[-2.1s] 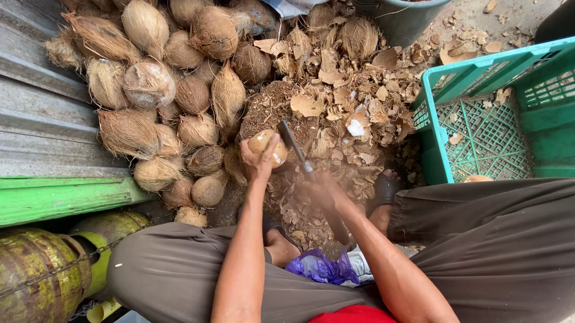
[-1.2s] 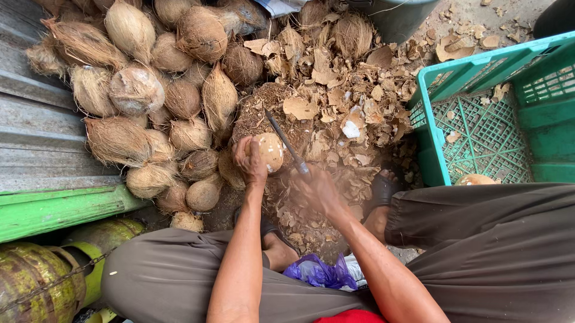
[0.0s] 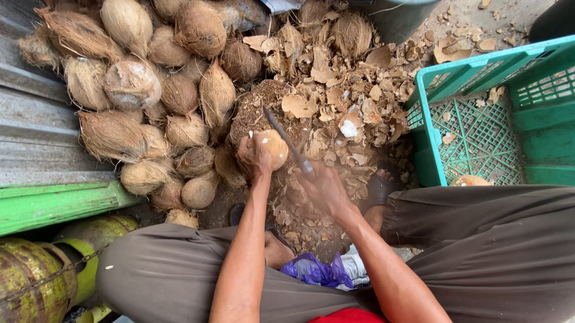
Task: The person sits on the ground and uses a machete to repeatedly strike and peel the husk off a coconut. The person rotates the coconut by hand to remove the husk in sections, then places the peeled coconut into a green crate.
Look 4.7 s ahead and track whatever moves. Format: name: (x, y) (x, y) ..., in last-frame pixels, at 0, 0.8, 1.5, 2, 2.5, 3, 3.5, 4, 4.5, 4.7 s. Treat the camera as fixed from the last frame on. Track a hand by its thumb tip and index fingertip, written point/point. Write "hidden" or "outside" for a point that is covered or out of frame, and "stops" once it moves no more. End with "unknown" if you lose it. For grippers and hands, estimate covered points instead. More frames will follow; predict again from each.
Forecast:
smooth peeled coconut: (269, 150) (268, 146) (455, 170) (449, 110) stops
machete with wooden handle: (301, 161) (313, 150) (314, 150) (313, 142) (306, 141) (305, 138) (301, 138) (303, 139) (300, 139) (296, 134)
pale fibrous coconut: (145, 176) (145, 176) (145, 176) (145, 176) (145, 176) (145, 176) (145, 176) (137, 171) (148, 176) (177, 181)
left hand: (255, 131)/(257, 142) (269, 123)/(252, 128) (473, 174)/(490, 161) (306, 114)/(307, 117) (182, 150)/(172, 149) (210, 190)/(166, 180) (205, 189)/(179, 184) (153, 157)/(107, 163) (163, 164)/(121, 164) (185, 176)/(148, 159)
right hand: (301, 174)/(307, 180) (304, 164)/(306, 168) (305, 166)/(307, 173) (299, 164)/(299, 168) (291, 156)/(291, 164) (287, 153)/(290, 161) (283, 152)/(285, 159) (284, 153)/(286, 160) (280, 153)/(285, 158) (277, 149)/(281, 160)

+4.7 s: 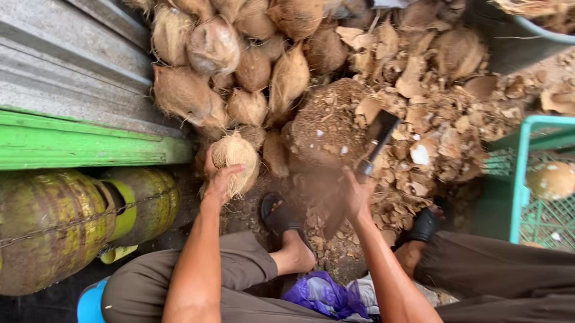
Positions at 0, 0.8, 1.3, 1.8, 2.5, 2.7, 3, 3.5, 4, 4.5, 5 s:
machete with wooden handle: (370, 159) (417, 151) (402, 153) (372, 161) (385, 157) (360, 166) (379, 156) (417, 143) (423, 141) (449, 138) (449, 144)
pale fibrous coconut: (233, 165) (313, 135) (318, 140) (318, 139) (317, 140) (316, 140) (314, 137) (320, 143) (329, 140) (336, 140) (337, 141)
left hand: (245, 167)/(215, 141) (303, 106)/(300, 127) (313, 123)/(312, 123) (311, 125)/(308, 120) (314, 125)/(303, 120) (310, 126)/(306, 126) (300, 122)/(302, 122) (342, 136)/(319, 103) (325, 117)/(320, 117) (319, 119)/(321, 115) (322, 122)/(318, 111)
right hand: (344, 168)/(345, 180) (402, 180)/(403, 173) (374, 178)/(372, 189) (359, 179)/(365, 186) (365, 175)/(364, 191) (349, 182)/(349, 184) (370, 178)/(371, 178) (401, 172)/(405, 170) (399, 169)/(406, 183) (406, 172)/(400, 189) (389, 162)/(393, 183)

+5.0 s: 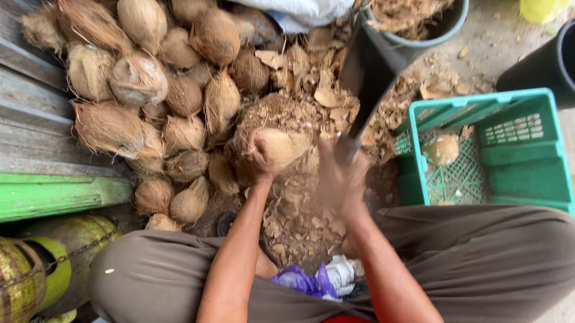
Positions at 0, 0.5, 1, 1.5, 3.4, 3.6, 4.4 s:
machete with wooden handle: (353, 133) (332, 144) (304, 170) (302, 169) (335, 158) (335, 158) (345, 132)
pale fibrous coconut: (276, 150) (273, 146) (266, 150) (263, 156) (278, 162) (263, 153) (262, 151)
tuft of coconut husk: hidden hidden hidden (298, 145) (385, 54) hidden hidden
left hand: (260, 134)/(254, 127) (255, 133)/(251, 134) (249, 132)/(251, 136) (248, 137)/(247, 138) (280, 179)/(280, 132) (273, 166)/(249, 124) (267, 145)/(248, 129)
right hand: (316, 155)/(323, 171) (306, 165)/(313, 170) (297, 172)/(299, 178) (298, 182)/(299, 184) (399, 71)/(399, 64) (456, 1)/outside (336, 155)/(338, 153)

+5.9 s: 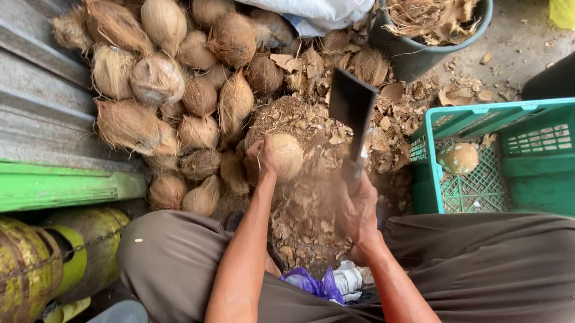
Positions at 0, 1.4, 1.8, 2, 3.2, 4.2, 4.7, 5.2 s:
machete with wooden handle: (355, 153) (312, 158) (320, 167) (322, 162) (314, 165) (342, 148) (320, 165) (317, 166)
left hand: (266, 127)/(270, 145) (272, 136)/(276, 147) (270, 137)/(273, 146) (277, 135)/(277, 144) (274, 137)/(276, 150) (268, 139)/(269, 140) (271, 133)/(272, 141) (270, 133)/(272, 137)
right hand: (333, 178)/(331, 176) (317, 186)/(313, 177) (320, 183)/(316, 182) (318, 181)/(314, 182) (313, 183)/(312, 174) (325, 175)/(330, 189) (309, 181)/(315, 193) (311, 188)/(304, 181)

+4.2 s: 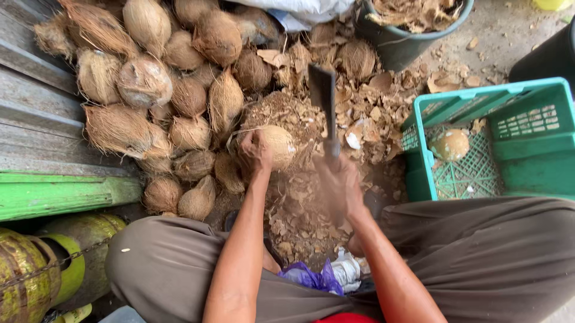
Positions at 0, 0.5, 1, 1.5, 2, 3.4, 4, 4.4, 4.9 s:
machete with wooden handle: (332, 136) (312, 155) (309, 157) (317, 152) (326, 150) (311, 158) (310, 162) (305, 160) (303, 164)
left hand: (260, 133)/(261, 134) (262, 127)/(263, 135) (261, 126)/(263, 131) (278, 137)/(264, 125) (255, 132)/(256, 148) (257, 127)/(259, 138) (260, 133)/(261, 143) (250, 138)/(257, 146) (254, 130)/(258, 146)
right hand: (317, 163)/(322, 177) (302, 172)/(308, 183) (305, 180)/(298, 173) (311, 177)/(312, 183) (312, 175)/(312, 180) (303, 178)/(313, 191) (300, 177)/(304, 176) (301, 180)/(306, 183) (295, 176)/(308, 183)

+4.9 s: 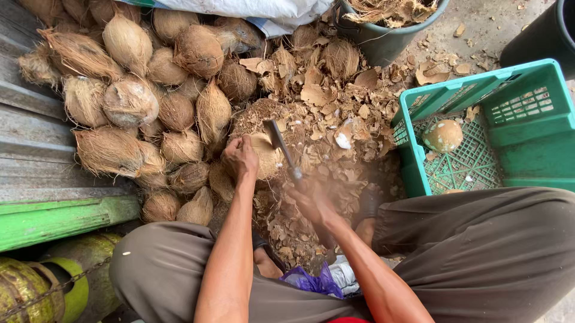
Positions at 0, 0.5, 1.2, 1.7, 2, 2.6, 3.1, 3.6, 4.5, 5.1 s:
machete with wooden handle: (291, 166) (295, 156) (295, 161) (293, 162) (307, 157) (291, 160) (306, 145) (292, 166) (324, 145) (291, 167)
left hand: (243, 136)/(248, 151) (244, 134)/(249, 146) (261, 148)/(250, 140) (247, 133)/(252, 147) (245, 136)/(251, 149) (245, 138)/(251, 150) (244, 136)/(253, 148) (242, 141)/(248, 144) (245, 133)/(244, 147) (246, 133)/(247, 145)
right hand: (283, 178)/(298, 184) (287, 175)/(296, 191) (295, 179)/(299, 177) (289, 182)/(291, 187) (293, 172)/(299, 172) (294, 167)/(298, 161) (297, 168)/(300, 175) (291, 184)/(294, 179) (308, 169)/(316, 180) (288, 176)/(299, 186)

